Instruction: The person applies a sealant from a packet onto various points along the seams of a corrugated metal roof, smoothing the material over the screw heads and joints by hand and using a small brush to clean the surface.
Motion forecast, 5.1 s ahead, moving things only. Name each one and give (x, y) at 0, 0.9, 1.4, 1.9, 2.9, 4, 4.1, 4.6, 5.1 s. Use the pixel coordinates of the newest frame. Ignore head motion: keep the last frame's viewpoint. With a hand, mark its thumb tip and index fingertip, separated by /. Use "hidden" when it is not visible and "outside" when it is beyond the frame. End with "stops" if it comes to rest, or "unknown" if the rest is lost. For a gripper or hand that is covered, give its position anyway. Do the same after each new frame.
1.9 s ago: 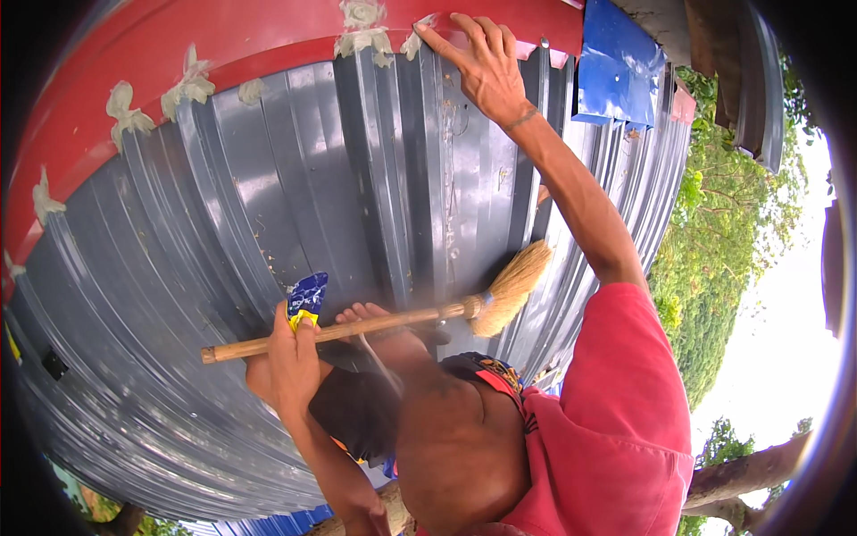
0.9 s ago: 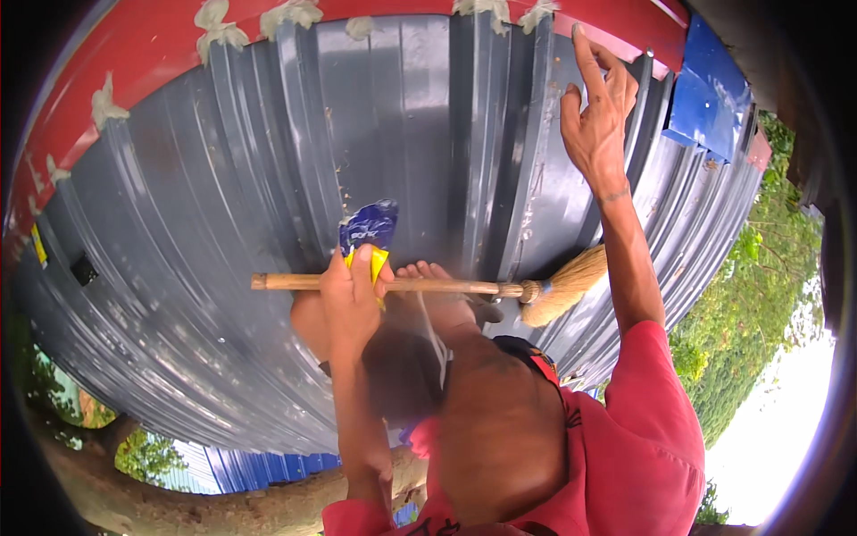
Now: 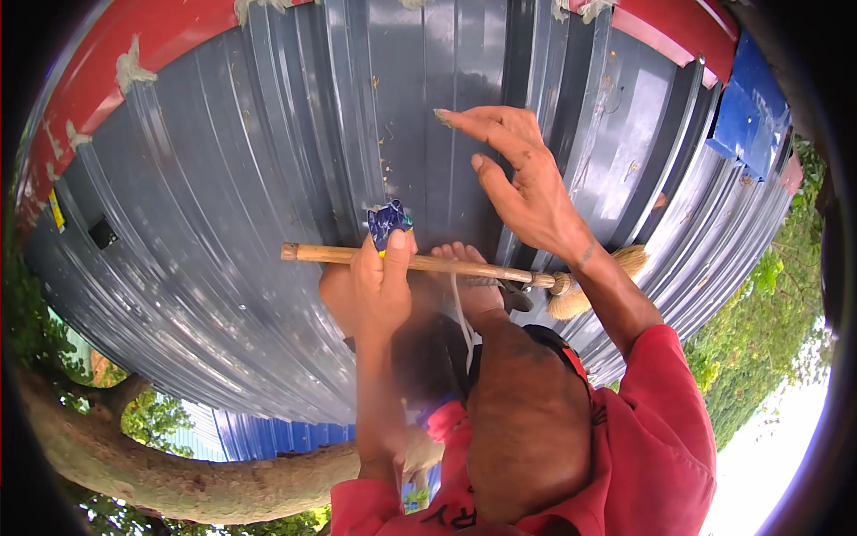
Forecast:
blue and yellow sealant packet: (390, 226) (398, 234) (401, 240) (410, 227) (403, 221) (408, 225) stops
left hand: (397, 230)/(410, 234) (400, 234)/(396, 237) (396, 239)/(389, 223) (405, 228)/(401, 215) (409, 235)/(386, 189) (413, 242)/(391, 195) stops
right hand: (487, 165)/(449, 120) (451, 216)/(405, 185) (443, 229)/(404, 226) (454, 220)/(417, 210) (628, 58)/(621, 9) (631, 47)/(616, 5) (631, 53)/(618, 10) (622, 75)/(608, 30) (621, 67)/(607, 17)

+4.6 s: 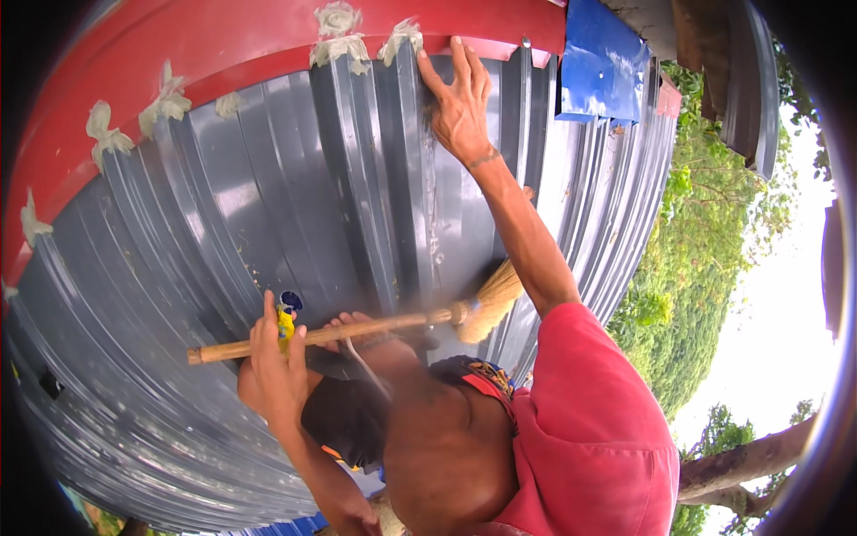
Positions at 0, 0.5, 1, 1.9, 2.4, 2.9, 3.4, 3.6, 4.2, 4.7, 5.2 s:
blue and yellow sealant packet: (288, 315) (290, 314) (291, 313) (293, 314) (292, 317) (291, 319) (289, 320) (291, 318) (283, 324) (271, 334) (230, 298)
left hand: (297, 329)/(267, 292) (300, 330)/(269, 292) (302, 329)/(271, 291) (303, 331)/(275, 294) (301, 332)/(273, 295) (302, 333)/(272, 296) (298, 334)/(270, 296) (299, 334)/(272, 295) (291, 331)/(269, 301) (270, 330)/(248, 296) (261, 309)/(239, 277)
right hand: (447, 95)/(420, 57) (443, 88)/(414, 46) (439, 103)/(419, 59) (427, 101)/(421, 54) (408, 93)/(417, 42) (413, 85)/(411, 37) (444, 76)/(426, 31) (439, 76)/(421, 30) (521, 146)/(515, 86) (342, 269)/(342, 180) (296, 325)/(300, 228)

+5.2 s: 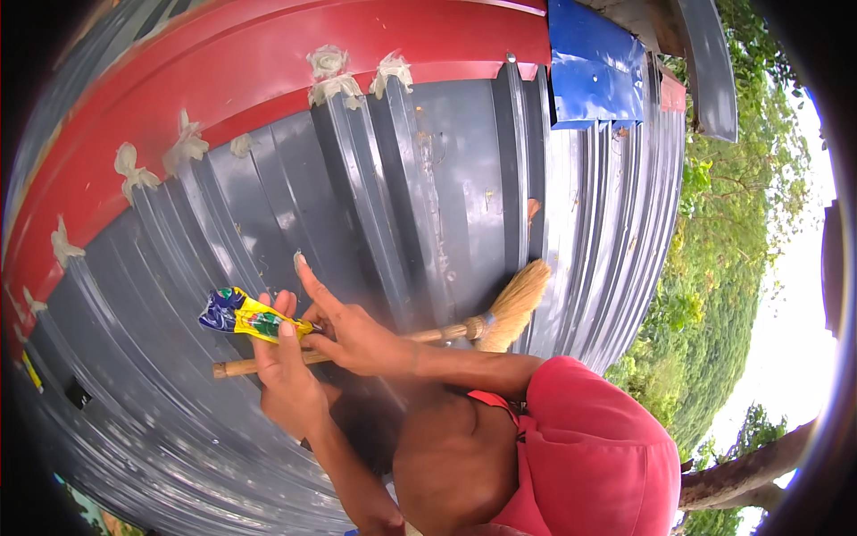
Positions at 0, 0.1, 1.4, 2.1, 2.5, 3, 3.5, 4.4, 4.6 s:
blue and yellow sealant packet: (250, 316) (248, 323) (279, 273) (305, 286) (295, 320) (286, 339) (284, 350) (291, 366) (294, 363)
left hand: (278, 325)/(259, 298) (276, 324)/(263, 299) (305, 324)/(304, 303) (318, 341)/(319, 328) (314, 365)/(317, 351) (289, 345)/(294, 339) (280, 355)/(278, 336) (279, 363)/(293, 359) (282, 361)/(291, 353)
right hand: (312, 340)/(312, 254) (312, 340)/(316, 250) (306, 315)/(313, 225) (291, 306)/(305, 215) (283, 319)/(287, 231) (300, 322)/(290, 231) (313, 324)/(272, 293) (302, 355)/(271, 345) (304, 347)/(274, 343)

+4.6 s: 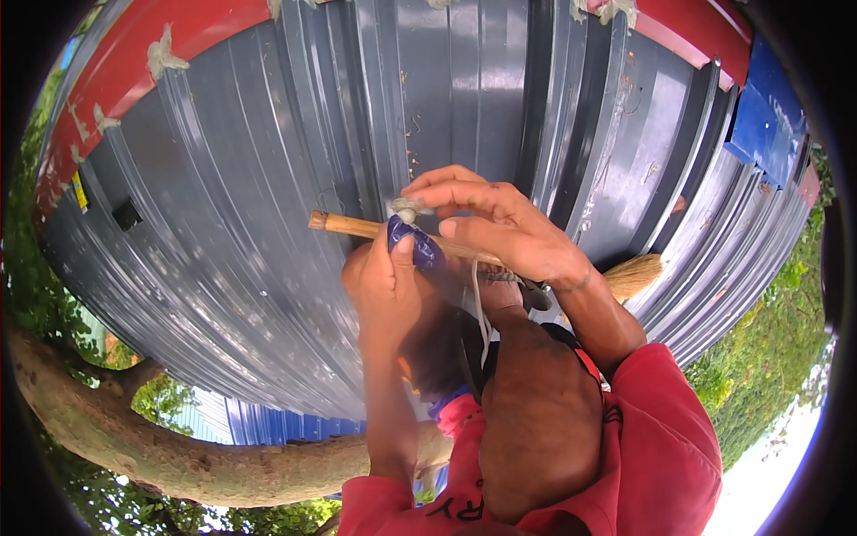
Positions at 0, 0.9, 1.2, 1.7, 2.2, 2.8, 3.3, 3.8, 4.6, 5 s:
blue and yellow sealant packet: (411, 243) (421, 223) (447, 223) (437, 235) stops
left hand: (402, 235)/(409, 230) (416, 215)/(421, 190) (436, 220)/(448, 190) (426, 232)/(441, 202) stops
right hand: (447, 229)/(410, 212) (733, 115)/(735, 93) (721, 95)/(721, 75) (714, 101)/(716, 69) (714, 119)/(711, 86) (720, 104)/(718, 70) (716, 117)/(713, 80) (722, 115)/(731, 86) (694, 93)/(712, 65) (693, 91)/(718, 70)

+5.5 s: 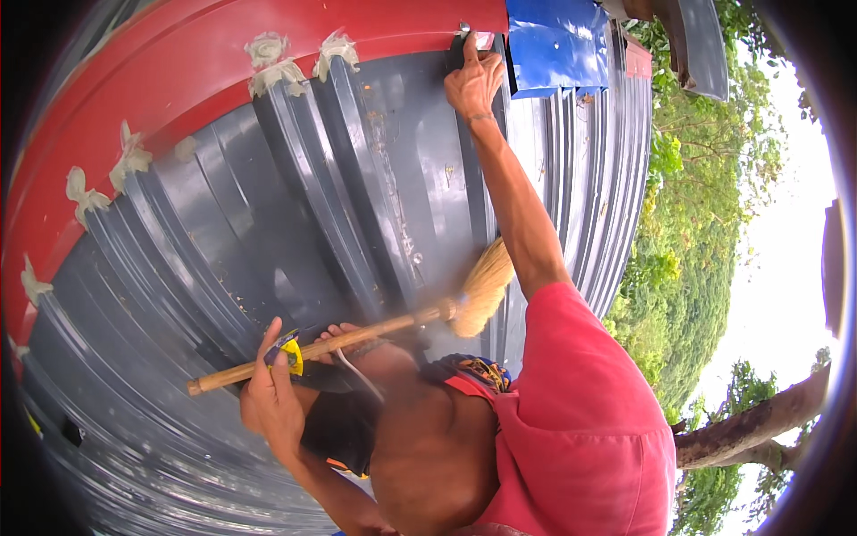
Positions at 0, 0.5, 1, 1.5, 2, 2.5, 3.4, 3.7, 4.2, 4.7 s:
blue and yellow sealant packet: (285, 351) (275, 340) (277, 347) (284, 346) (260, 333) (268, 344) stops
left hand: (278, 356)/(275, 326) (263, 337)/(279, 325) (264, 349)/(270, 340) (268, 352)/(265, 333) (255, 341)/(246, 343) (263, 346)/(259, 342) (266, 347)/(268, 347) stops
right hand: (459, 73)/(474, 35) (406, 121)/(400, 58) (297, 327)/(257, 311) (290, 324)/(264, 330) (402, 158)/(361, 137) (488, 46)/(475, 19) (486, 46)/(477, 22) (478, 47)/(467, 19) (475, 51)/(454, 20) (474, 62)/(468, 27)

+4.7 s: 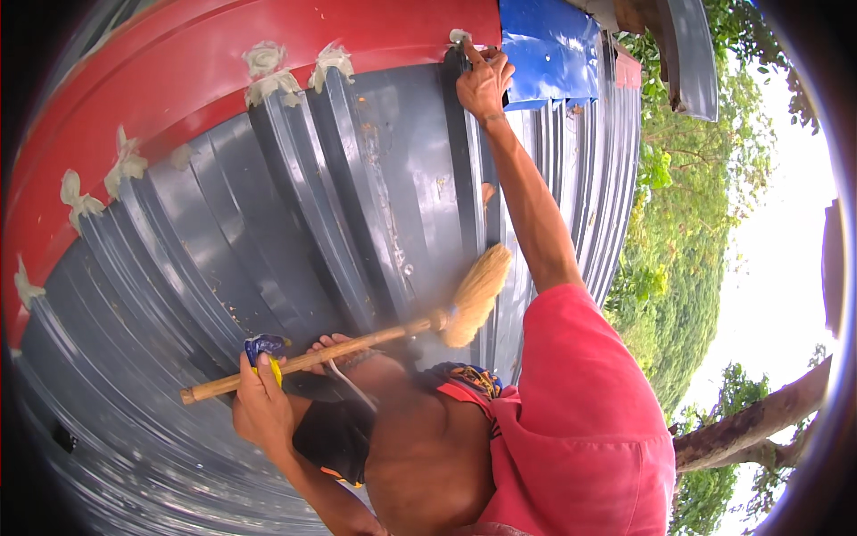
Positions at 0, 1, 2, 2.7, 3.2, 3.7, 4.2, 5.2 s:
blue and yellow sealant packet: (266, 354) (266, 356) (267, 355) (253, 349) (283, 340) (285, 345) (286, 336) (277, 349)
left hand: (261, 355)/(266, 357) (263, 359)/(266, 358) (265, 359)/(264, 361) (262, 360)/(259, 355) (278, 345)/(283, 341) (280, 352)/(284, 345) (279, 341)/(283, 343) (275, 356)/(280, 365)
right hand: (468, 75)/(464, 41) (471, 80)/(466, 43) (475, 85)/(468, 46) (503, 93)/(531, 57) (320, 314)/(278, 285) (298, 329)/(274, 330) (306, 313)/(286, 323) (459, 84)/(456, 48)

